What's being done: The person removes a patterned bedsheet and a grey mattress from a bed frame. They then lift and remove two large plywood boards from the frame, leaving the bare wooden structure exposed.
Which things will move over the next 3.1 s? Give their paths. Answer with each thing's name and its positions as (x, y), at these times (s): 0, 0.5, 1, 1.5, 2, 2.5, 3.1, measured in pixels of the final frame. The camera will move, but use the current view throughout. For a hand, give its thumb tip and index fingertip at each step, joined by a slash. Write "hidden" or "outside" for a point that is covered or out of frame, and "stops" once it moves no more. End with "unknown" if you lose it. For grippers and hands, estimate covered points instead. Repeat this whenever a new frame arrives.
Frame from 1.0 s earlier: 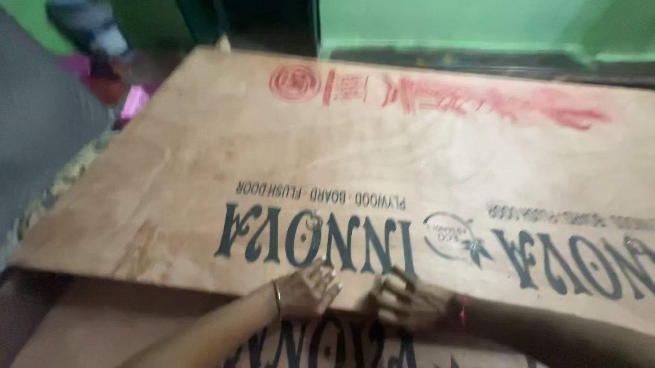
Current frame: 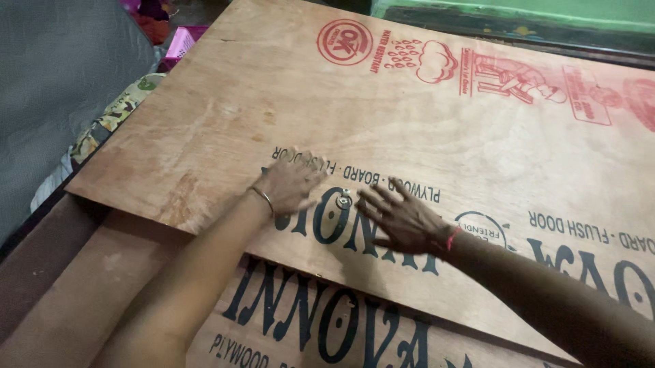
large plywood board with black INNOVA lettering and red stamps: (466, 172) (484, 177) (465, 164) (470, 169) (440, 161) (451, 154) (480, 168)
left hand: (321, 202)/(326, 169) (261, 152)/(244, 113) (267, 268)/(293, 226) (248, 243)/(269, 224) (246, 250)/(257, 225) (225, 226)/(240, 202) (265, 245)/(278, 219)
right hand: (367, 246)/(354, 202) (364, 180)/(364, 138) (321, 276)/(303, 222) (305, 280)/(280, 245) (273, 275)/(252, 250) (260, 273)/(239, 240) (292, 291)/(278, 245)

